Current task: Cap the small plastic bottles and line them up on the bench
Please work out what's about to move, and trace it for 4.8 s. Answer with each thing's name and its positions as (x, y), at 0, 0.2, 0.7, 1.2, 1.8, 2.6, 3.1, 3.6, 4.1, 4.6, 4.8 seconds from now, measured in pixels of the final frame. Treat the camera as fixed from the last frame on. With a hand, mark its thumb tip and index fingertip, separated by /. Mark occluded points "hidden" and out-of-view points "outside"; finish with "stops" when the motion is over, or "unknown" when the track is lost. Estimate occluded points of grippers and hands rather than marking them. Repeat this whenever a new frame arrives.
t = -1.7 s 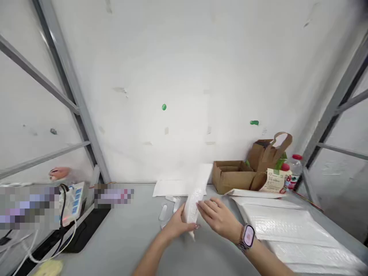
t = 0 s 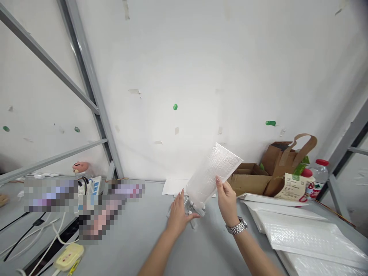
white bubble mailer: (212, 175) (206, 179) (182, 180) (192, 180) (191, 185) (194, 186) stops
white bubble mailer: (273, 200) (273, 200) (273, 200) (273, 200) (273, 200) (273, 200) (261, 196) (211, 204) (182, 184) (164, 180) (157, 181)
heap of small plastic bottles: (193, 212) (193, 214) (188, 219) (188, 219) (188, 219) (191, 206) (195, 209) (189, 211) stops
left hand: (198, 215)/(184, 189) (201, 218)/(183, 186) (185, 200)/(181, 191) unknown
right hand: (218, 180)/(212, 182) (211, 184)/(206, 187) (184, 197)/(187, 199) (181, 196)/(185, 192) (208, 181)/(211, 185) (232, 199)/(230, 194) (267, 200)/(261, 198) (220, 218)/(208, 206) (203, 195)/(200, 186) (197, 208)/(188, 203) (197, 208)/(190, 202)

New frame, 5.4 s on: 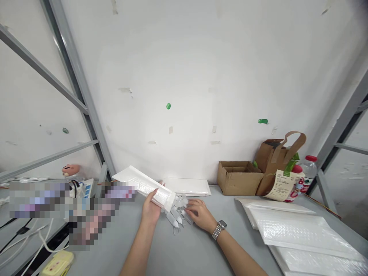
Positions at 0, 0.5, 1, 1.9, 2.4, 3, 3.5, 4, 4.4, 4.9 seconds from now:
white bubble mailer: (145, 186) (164, 182) (180, 186) stops
white bubble mailer: (299, 230) (299, 230) (299, 230) (299, 230) (295, 231) (278, 213) (259, 195) (198, 208) (191, 187) (183, 181)
left hand: (158, 189)/(159, 181) (166, 195)/(163, 182) (166, 196)/(163, 182) (182, 203)/(177, 193) (183, 203)/(178, 191) (183, 204)/(178, 192) (183, 203)/(179, 192) (192, 211)/(197, 210) (189, 204)/(188, 195) (190, 206)/(172, 187)
right hand: (187, 210)/(183, 212) (197, 196)/(195, 199) (200, 188)/(203, 193) (275, 211)/(268, 202) (291, 224)/(277, 208) (276, 207)/(268, 199) (268, 198)/(260, 196) (214, 209)/(202, 198) (199, 191)/(197, 193) (188, 198)/(185, 203)

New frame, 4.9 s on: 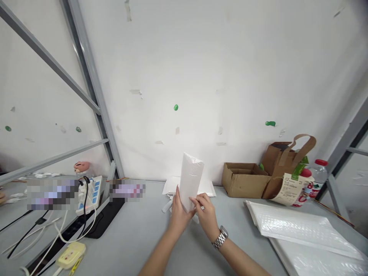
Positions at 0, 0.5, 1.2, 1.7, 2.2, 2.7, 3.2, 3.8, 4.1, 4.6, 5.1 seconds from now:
white bubble mailer: (190, 181) (203, 180) (204, 192) (195, 185) (191, 185) (186, 186) stops
white bubble mailer: (293, 225) (293, 225) (293, 225) (293, 225) (293, 225) (289, 224) (255, 206) (199, 194) (204, 201) (210, 198) (212, 190)
left hand: (195, 206)/(178, 186) (196, 209)/(181, 185) (180, 192)/(182, 188) (158, 187)/(157, 186) (162, 190)/(159, 189) (166, 190)/(162, 189) (183, 194)/(184, 193) (186, 195)/(185, 193) (192, 200)/(191, 198) (190, 199)/(186, 201) (189, 198)/(181, 193)
right hand: (194, 198)/(191, 202) (208, 186)/(208, 191) (211, 193)/(211, 197) (212, 183)/(215, 191) (215, 195)/(214, 189) (320, 246)/(289, 217) (267, 214)/(250, 199) (213, 206)/(212, 212) (216, 199)/(217, 211) (223, 198)/(224, 210) (222, 193)/(222, 205)

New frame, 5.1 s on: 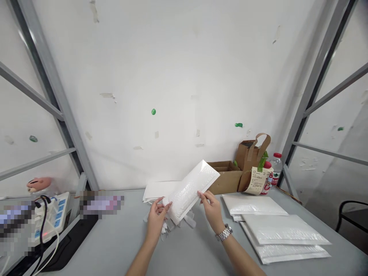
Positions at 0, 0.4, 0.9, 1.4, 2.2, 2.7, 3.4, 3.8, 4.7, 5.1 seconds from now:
white bubble mailer: (191, 191) (183, 180) (177, 184) (169, 184) (196, 175) (177, 192) (172, 189) (161, 189) stops
white bubble mailer: (253, 205) (253, 205) (253, 205) (253, 205) (253, 205) (253, 205) (253, 205) (253, 205) (250, 202) (207, 202)
heap of small plastic bottles: (174, 222) (174, 222) (174, 222) (174, 222) (173, 217) (172, 222) (166, 214) (169, 216) (166, 215) (158, 213)
left hand: (170, 202)/(164, 198) (175, 206)/(163, 196) (182, 214)/(162, 194) (175, 207)/(161, 194) (184, 222)/(169, 196) (163, 197)/(162, 194) (183, 225)/(183, 209) (178, 228)/(172, 203) (182, 217)/(179, 201) (170, 203)/(185, 203)
right hand: (201, 193)/(201, 203) (192, 183)/(191, 191) (184, 186)/(184, 195) (175, 190)/(175, 199) (206, 182)/(203, 193) (187, 194)/(186, 198) (189, 186)/(191, 192) (201, 200)/(199, 198) (251, 204)/(241, 198) (220, 208)/(205, 199)

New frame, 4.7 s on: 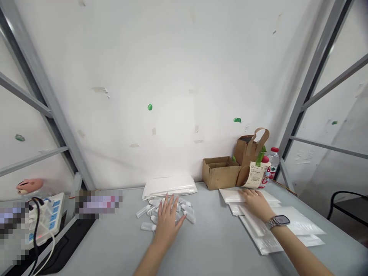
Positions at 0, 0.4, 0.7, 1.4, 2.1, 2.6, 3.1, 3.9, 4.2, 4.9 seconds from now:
white bubble mailer: (248, 196) (206, 198) (181, 190) (197, 184) (186, 179) (185, 179) (191, 172) (181, 182) (180, 177) (176, 195)
heap of small plastic bottles: (167, 212) (158, 211) stops
left hand: (182, 213)/(179, 197) (169, 200)/(185, 199) (172, 200)/(171, 197) (180, 206)/(177, 205) (170, 201)/(169, 201) (167, 202)/(167, 200) (165, 202)/(165, 199) (178, 207)/(173, 195) (185, 216)/(170, 193) (169, 198)/(166, 195)
right hand: (249, 198)/(239, 192) (220, 203)/(205, 194) (203, 193)/(202, 183) (204, 192)/(201, 199) (194, 184)/(195, 196) (197, 184)/(198, 196) (198, 182)/(199, 195) (184, 186)/(185, 191) (193, 176)/(196, 189) (194, 188)/(196, 195)

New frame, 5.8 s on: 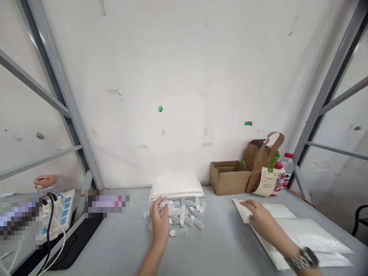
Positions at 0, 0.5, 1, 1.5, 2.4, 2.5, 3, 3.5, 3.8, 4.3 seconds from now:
white bubble mailer: (305, 234) (292, 229) (210, 211) (194, 195) (192, 189) (194, 190) (196, 189) (195, 181) (213, 170) (189, 198)
left hand: (165, 204)/(165, 198) (168, 204)/(167, 199) (180, 204)/(193, 204) (178, 203)/(177, 198) (184, 211)/(173, 194) (186, 212)/(175, 195) (190, 215)/(178, 196) (189, 218)/(175, 197) (190, 220)/(177, 198) (174, 200)/(169, 193)
right hand: (252, 216)/(240, 205) (298, 234)/(279, 219) (221, 206)/(206, 195) (216, 193)/(211, 188) (234, 188)/(216, 191) (226, 191)/(210, 192) (188, 196)/(186, 190) (198, 175)/(195, 175) (218, 172)/(215, 170) (197, 192)/(193, 190)

